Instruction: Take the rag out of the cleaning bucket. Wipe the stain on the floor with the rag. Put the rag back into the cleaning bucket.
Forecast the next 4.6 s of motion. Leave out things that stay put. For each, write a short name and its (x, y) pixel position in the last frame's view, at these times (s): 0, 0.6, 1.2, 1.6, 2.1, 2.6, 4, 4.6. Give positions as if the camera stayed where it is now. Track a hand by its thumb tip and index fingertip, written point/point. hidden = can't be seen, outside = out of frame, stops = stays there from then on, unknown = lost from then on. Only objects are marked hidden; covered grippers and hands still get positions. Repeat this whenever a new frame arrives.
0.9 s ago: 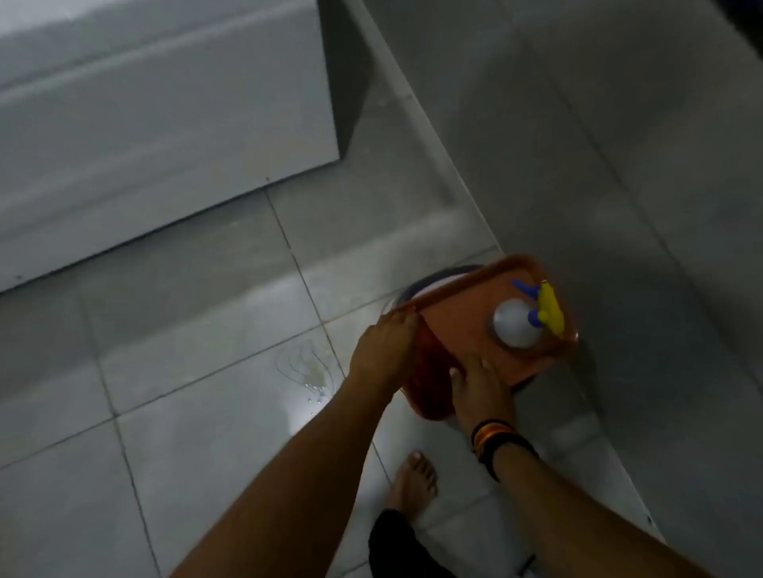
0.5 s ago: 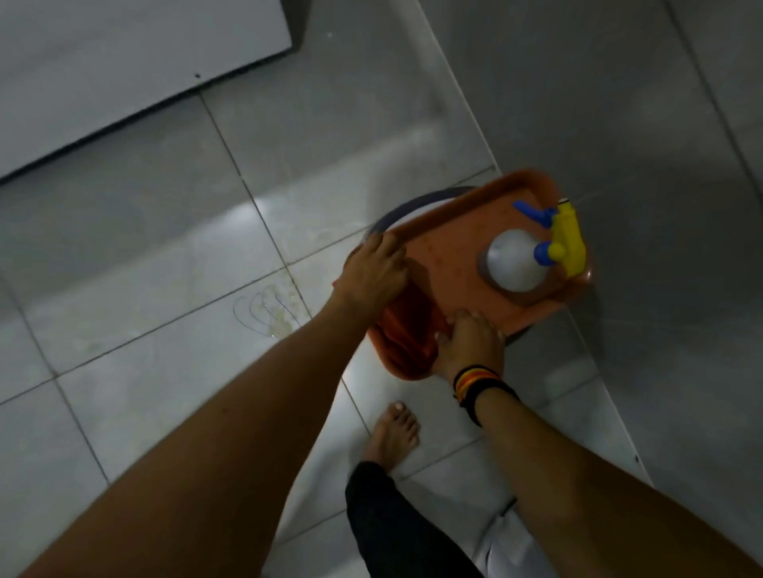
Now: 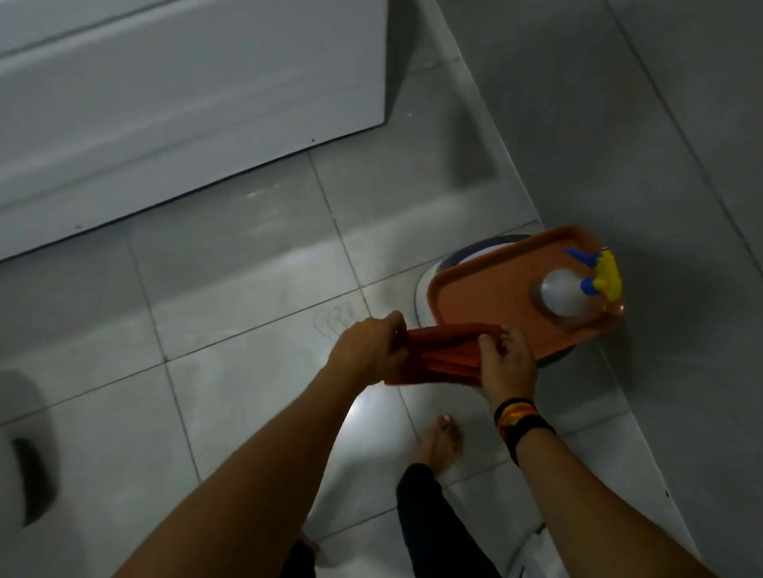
red rag: (444, 355) (370, 410) (368, 382) (390, 382) (386, 360) (373, 346) (379, 401) (365, 430)
left hand: (405, 350)/(398, 332) (351, 427)/(350, 423) (339, 399)/(304, 356) (331, 382)/(290, 339) (328, 385)/(290, 336) (328, 384)/(288, 335) (328, 393)/(292, 359) (328, 434)/(308, 398)
right hand: (483, 336)/(486, 328) (383, 376)/(388, 376) (350, 372)/(367, 352) (375, 372)/(391, 353) (374, 351)/(382, 330) (360, 338)/(366, 317) (366, 394)/(372, 371) (371, 414)/(373, 407)

